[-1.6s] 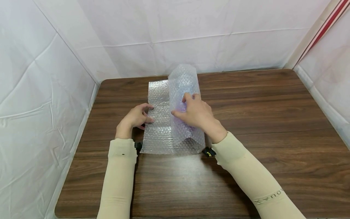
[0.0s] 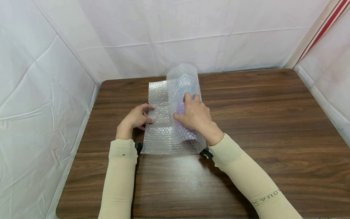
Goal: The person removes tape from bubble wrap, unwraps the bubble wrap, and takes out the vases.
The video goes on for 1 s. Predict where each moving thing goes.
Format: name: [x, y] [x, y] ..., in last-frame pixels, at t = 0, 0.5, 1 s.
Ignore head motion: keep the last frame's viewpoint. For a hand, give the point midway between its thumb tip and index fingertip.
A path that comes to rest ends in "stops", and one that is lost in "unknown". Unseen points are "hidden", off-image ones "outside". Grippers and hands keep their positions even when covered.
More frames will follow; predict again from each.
right hand: [181, 108] [182, 105] [187, 102]

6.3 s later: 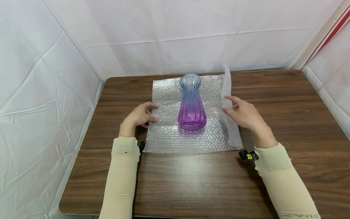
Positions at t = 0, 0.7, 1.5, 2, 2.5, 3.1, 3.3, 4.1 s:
right hand: [223, 101] [226, 102] [230, 103] [233, 104] [235, 105] [238, 106] [239, 107] [241, 106]

